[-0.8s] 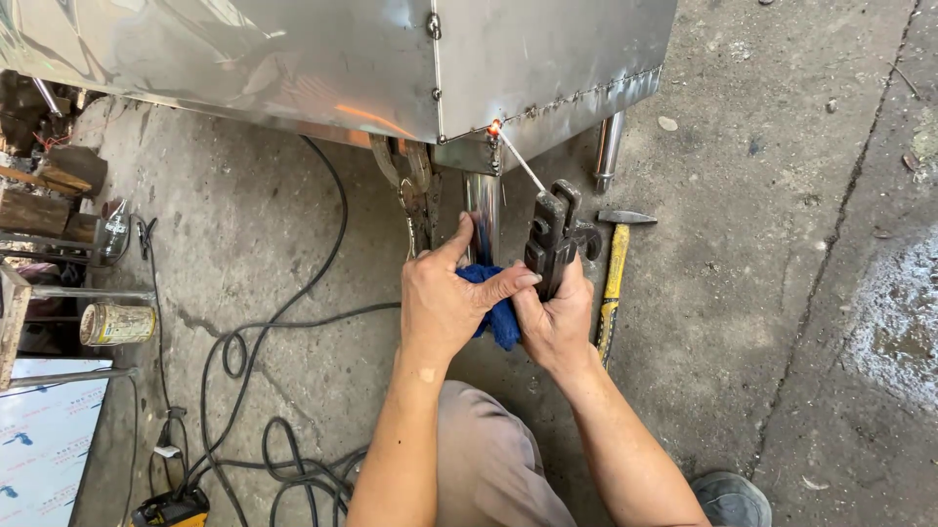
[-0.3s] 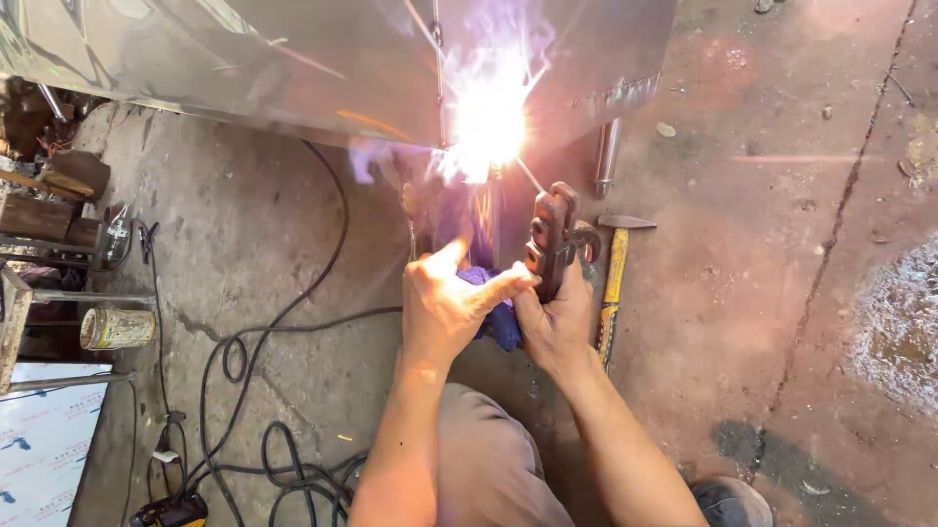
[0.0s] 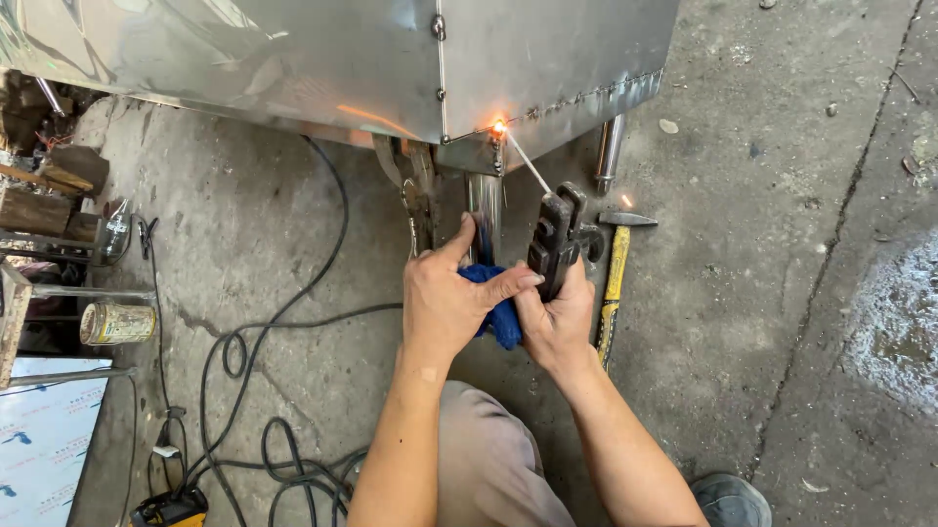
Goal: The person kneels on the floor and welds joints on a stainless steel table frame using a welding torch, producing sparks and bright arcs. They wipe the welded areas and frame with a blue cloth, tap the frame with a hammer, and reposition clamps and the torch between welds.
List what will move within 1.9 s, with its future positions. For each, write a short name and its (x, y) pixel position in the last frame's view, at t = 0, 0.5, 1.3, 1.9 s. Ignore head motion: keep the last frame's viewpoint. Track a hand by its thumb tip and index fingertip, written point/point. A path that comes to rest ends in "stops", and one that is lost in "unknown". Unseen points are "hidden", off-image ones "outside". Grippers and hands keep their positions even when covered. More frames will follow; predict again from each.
black welding electrode holder: (555, 243) (553, 247) (723, 203) (734, 189)
blue cloth: (495, 305) (495, 310) (494, 122) (473, 123)
left hand: (537, 275)/(468, 217) (537, 277)/(492, 234) (487, 174)/(476, 143) (454, 196)/(477, 124)
right hand: (521, 271)/(538, 245) (516, 276)/(538, 241) (658, 214)/(669, 220) (716, 199)/(732, 204)

